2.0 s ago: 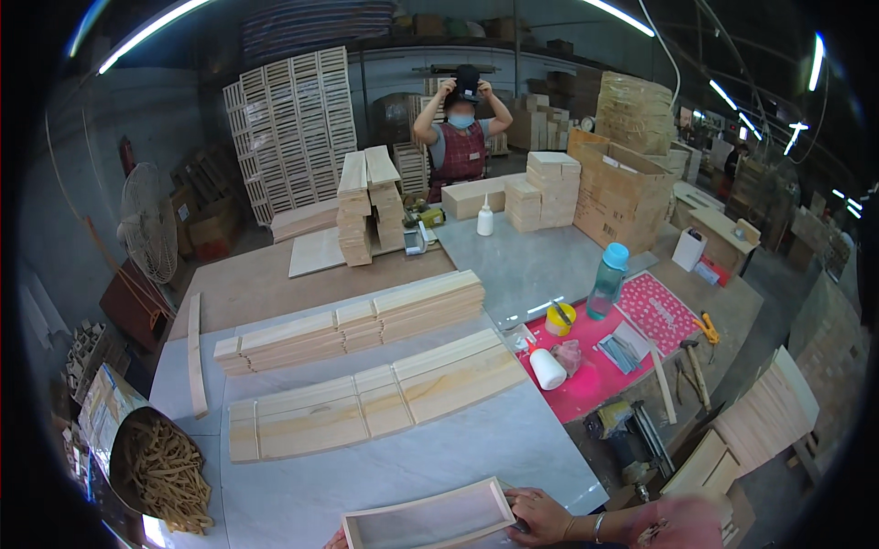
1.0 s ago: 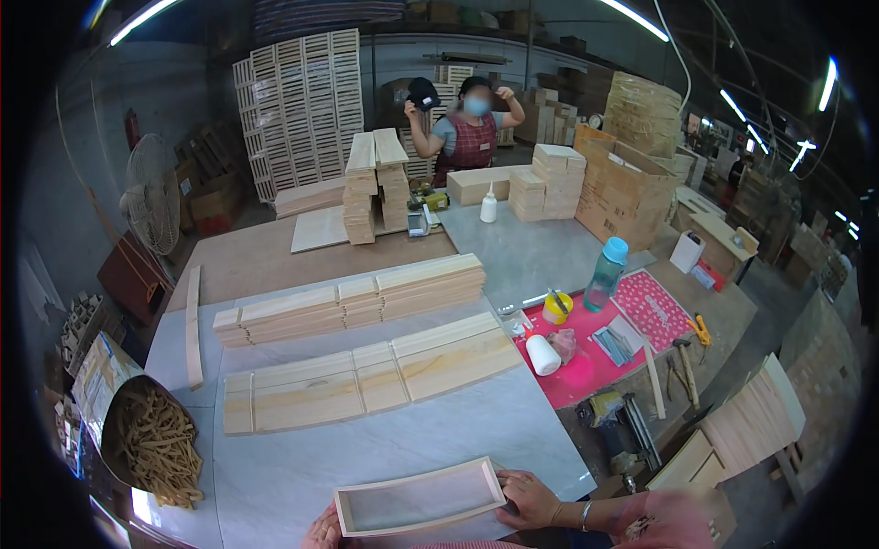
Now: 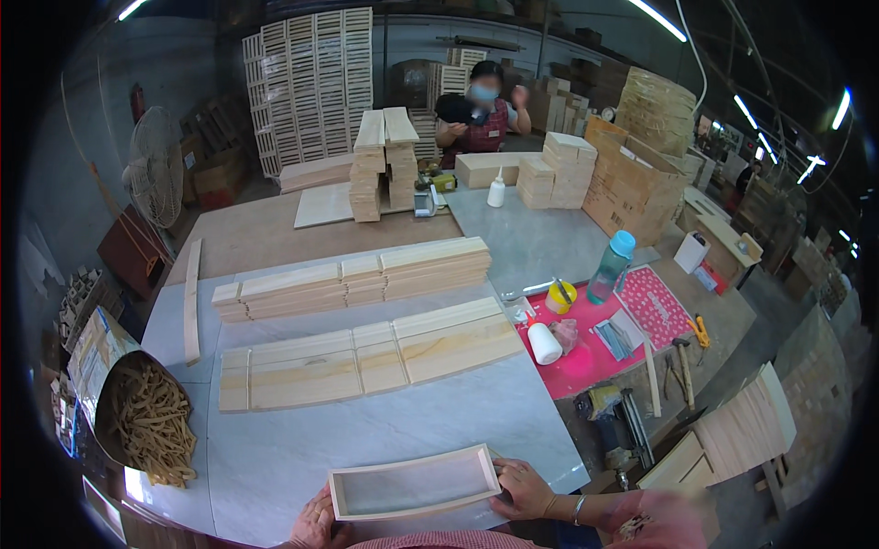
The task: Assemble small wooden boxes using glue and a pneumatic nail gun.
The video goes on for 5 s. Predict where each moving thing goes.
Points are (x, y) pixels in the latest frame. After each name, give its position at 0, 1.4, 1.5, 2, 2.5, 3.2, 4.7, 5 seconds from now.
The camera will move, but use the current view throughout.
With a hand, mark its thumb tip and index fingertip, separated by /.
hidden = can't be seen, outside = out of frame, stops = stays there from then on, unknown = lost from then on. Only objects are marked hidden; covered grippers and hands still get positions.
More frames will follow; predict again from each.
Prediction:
left hand: (350, 526)/(341, 497) (351, 531)/(345, 503) (351, 532)/(344, 503) (349, 533)/(343, 502) (349, 530)/(343, 502) (345, 527)/(343, 499) (326, 477)/(325, 454) (329, 490)/(330, 469)
right hand: (490, 500)/(500, 488) (491, 502)/(499, 489) (492, 502)/(499, 490) (491, 500)/(500, 490) (492, 500)/(500, 489) (494, 494)/(498, 484) (491, 458)/(482, 426) (489, 463)/(485, 436)

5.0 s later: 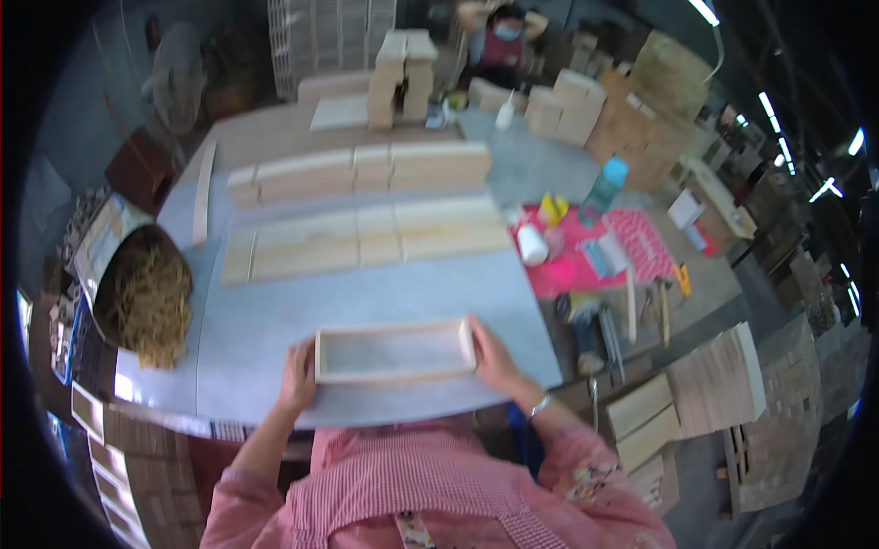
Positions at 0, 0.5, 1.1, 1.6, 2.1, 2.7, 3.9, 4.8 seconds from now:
white glue bottle with red nozzle: (530, 243) (530, 243) (530, 243) (530, 243) (530, 243) (530, 243) (543, 240) (449, 299)
left hand: (312, 362)/(316, 339) (314, 363)/(318, 339) (312, 333)/(317, 332) (319, 337)/(319, 333) (319, 385)/(311, 359) (314, 391)/(309, 363) (278, 361)/(296, 356) (407, 423)/(409, 397)
right hand: (468, 347)/(467, 318) (471, 345)/(468, 322) (464, 322)/(462, 318) (463, 324)/(463, 321) (470, 363)/(470, 351) (466, 366)/(468, 356) (539, 247)/(557, 245) (459, 309)/(476, 280)

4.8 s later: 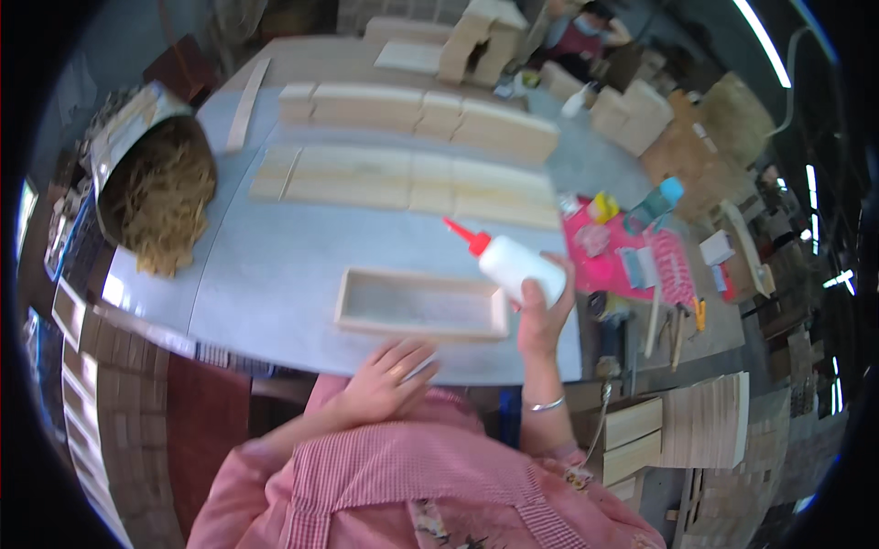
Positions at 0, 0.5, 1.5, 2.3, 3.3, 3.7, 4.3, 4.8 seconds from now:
white glue bottle with red nozzle: (519, 268) (432, 312) (416, 284) (462, 276) (414, 290) (450, 305) (419, 283) (448, 274)
crumpled pink rag: (592, 240) (592, 240) (592, 240) (592, 240) (590, 247) (489, 265) (611, 237) (602, 255)
left hand: (425, 387)/(437, 360) (453, 371)/(461, 347) (452, 370)/(456, 360) (450, 369)/(455, 355) (438, 303)/(426, 290) (472, 325)/(451, 295) (431, 302)/(418, 270) (456, 266)/(461, 248)
right hand: (523, 281)/(543, 257) (436, 321)/(454, 282) (412, 287)/(435, 261) (461, 276)/(485, 258) (587, 248)/(597, 242) (494, 265)/(508, 250) (602, 236)/(615, 237) (450, 320)/(472, 274)

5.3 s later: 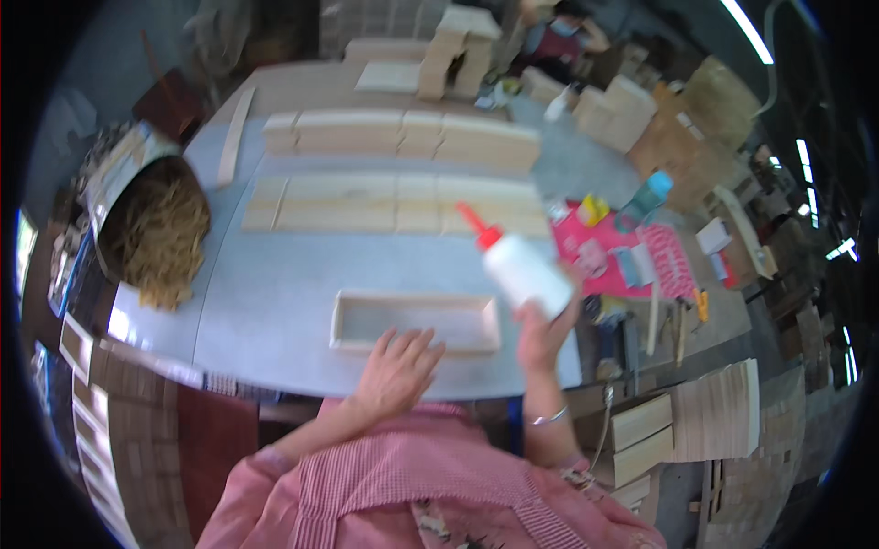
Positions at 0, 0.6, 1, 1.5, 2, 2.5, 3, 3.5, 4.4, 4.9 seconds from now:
white glue bottle with red nozzle: (523, 272) (451, 285) (438, 280) (463, 280) (527, 283) (555, 290) (563, 329) (420, 337) (502, 340) (563, 340)
left hand: (430, 373)/(440, 342) (436, 373)/(446, 352) (438, 381)/(443, 357) (438, 383)/(442, 359) (436, 385)/(439, 361) (435, 383)/(436, 361) (433, 383)/(434, 363) (442, 390)/(440, 369) stops
right hand: (525, 300)/(553, 263) (467, 281)/(481, 263) (449, 270)/(465, 261) (474, 270)/(489, 260) (539, 274)/(551, 268) (567, 281)/(579, 273) (577, 318)/(586, 307) (438, 328)/(449, 315) (516, 330)/(528, 319) (578, 331)/(586, 324)

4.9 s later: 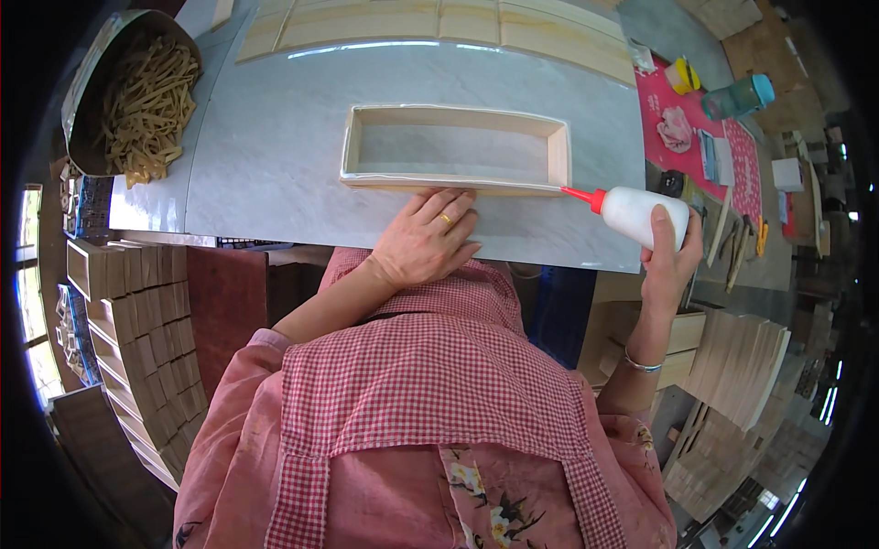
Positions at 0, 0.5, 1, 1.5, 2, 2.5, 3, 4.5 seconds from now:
white glue bottle with red nozzle: (640, 215) (638, 173) (667, 119) (649, 89) (655, 106) stops
left hand: (475, 245)/(474, 215) (473, 244)/(472, 216) (468, 250)/(468, 220) (477, 237)/(474, 216) (477, 236)/(482, 223) (484, 240)/(487, 221) (466, 244)/(468, 220) (438, 237)/(442, 214)
right hand: (661, 210)/(666, 204) (660, 165)/(665, 165) (673, 123)/(686, 132) (632, 79)/(640, 70) (379, 210)/(350, 173) (368, 166)/(362, 124) (487, 147)/(492, 111) (650, 359)/(649, 378)

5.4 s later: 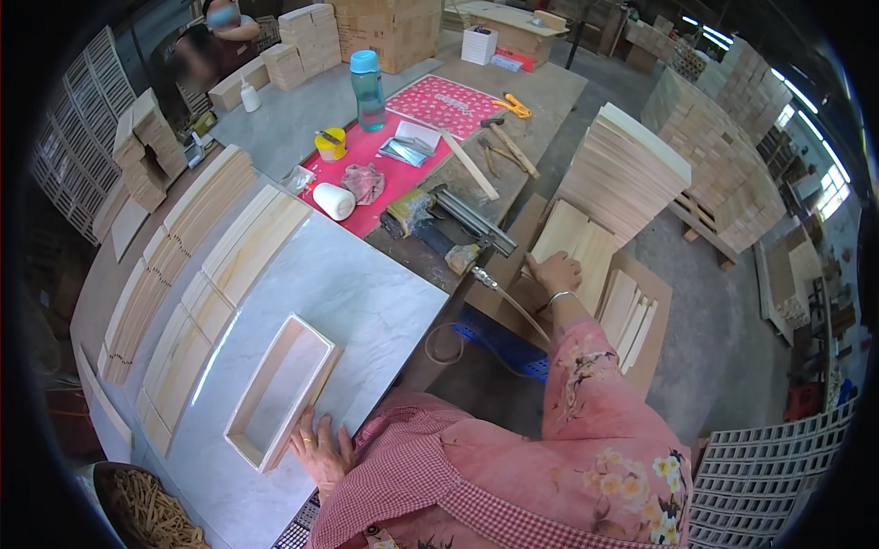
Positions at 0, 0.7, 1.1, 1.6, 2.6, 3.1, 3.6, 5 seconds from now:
thin flat wooden panel: (558, 242) (548, 164) (267, 353) (263, 383) (262, 396) (265, 403) (260, 402) (284, 374)
left hand: (344, 430)/(330, 420) (355, 420)/(337, 406) (223, 411)/(223, 385) (225, 451)/(223, 431) (222, 473)/(223, 459) (228, 483)/(227, 468) (226, 484)/(226, 472) (278, 472)/(267, 468)
right hand: (535, 256)/(563, 262) (541, 226)/(557, 203) (360, 358)/(306, 335) (342, 377)/(283, 340) (336, 381)/(280, 346) (339, 388)/(282, 356) (336, 384)/(276, 352) (338, 346)/(269, 329)

